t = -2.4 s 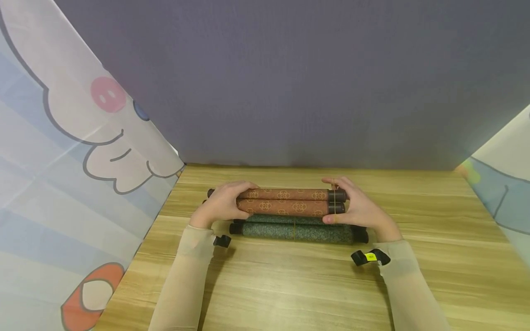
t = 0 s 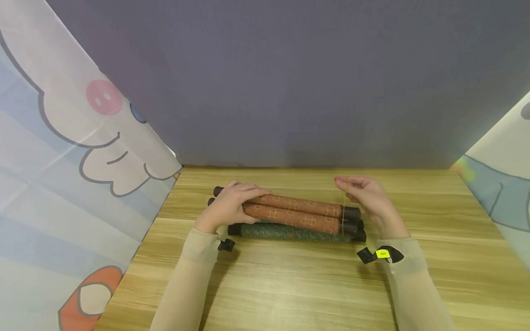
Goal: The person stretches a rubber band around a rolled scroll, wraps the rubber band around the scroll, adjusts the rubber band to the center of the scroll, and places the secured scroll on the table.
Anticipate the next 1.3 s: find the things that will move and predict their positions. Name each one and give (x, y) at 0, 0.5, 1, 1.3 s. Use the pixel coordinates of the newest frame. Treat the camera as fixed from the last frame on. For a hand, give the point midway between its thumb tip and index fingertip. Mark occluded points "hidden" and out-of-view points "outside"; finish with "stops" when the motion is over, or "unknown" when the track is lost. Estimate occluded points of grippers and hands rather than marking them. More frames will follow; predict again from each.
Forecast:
orange-brown patterned rolled scroll: (284, 210) (284, 207) (279, 200) (275, 198)
thin yellow rubber band: (343, 211) (338, 209) (329, 193) (327, 189)

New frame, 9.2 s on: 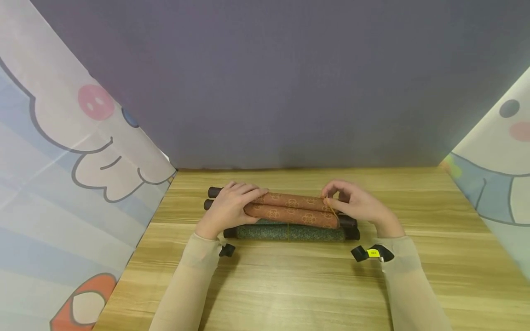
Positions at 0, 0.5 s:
thin yellow rubber band: (333, 210) (321, 197)

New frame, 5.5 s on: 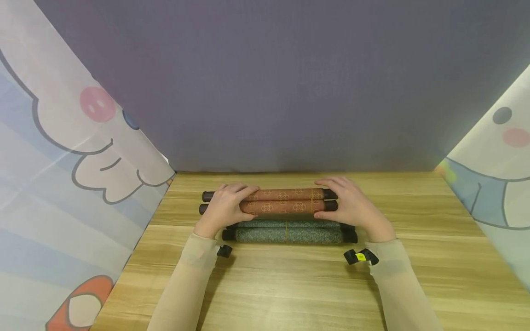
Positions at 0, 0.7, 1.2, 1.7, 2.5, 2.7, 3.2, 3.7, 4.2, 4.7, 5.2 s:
orange-brown patterned rolled scroll: (270, 201) (272, 202) (273, 202) (276, 205) (274, 204) (275, 204) (275, 202) (274, 202) (275, 202) (277, 203) (281, 205)
left hand: (256, 205) (258, 206) (260, 205) (264, 208) (262, 207) (262, 207) (263, 206) (262, 205) (263, 206) (265, 206) (267, 208)
right hand: (317, 201) (315, 204) (316, 205) (310, 209) (314, 207) (317, 205) (319, 206) (317, 205) (315, 206) (312, 207) (305, 210)

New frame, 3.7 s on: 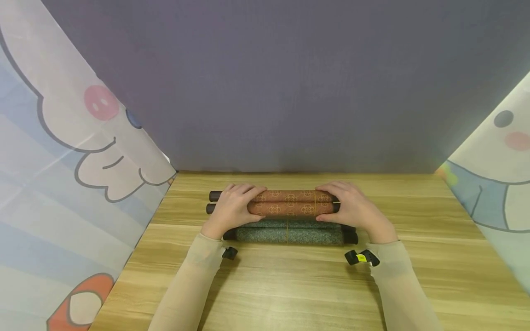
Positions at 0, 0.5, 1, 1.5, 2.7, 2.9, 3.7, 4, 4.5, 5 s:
orange-brown patterned rolled scroll: (276, 202) (277, 202) (279, 203) (283, 205) (280, 203) (280, 203) (282, 204) (287, 207) stops
right hand: (319, 206) (317, 207) (314, 208) (307, 211) (315, 207) (315, 207) (313, 207) (302, 213) stops

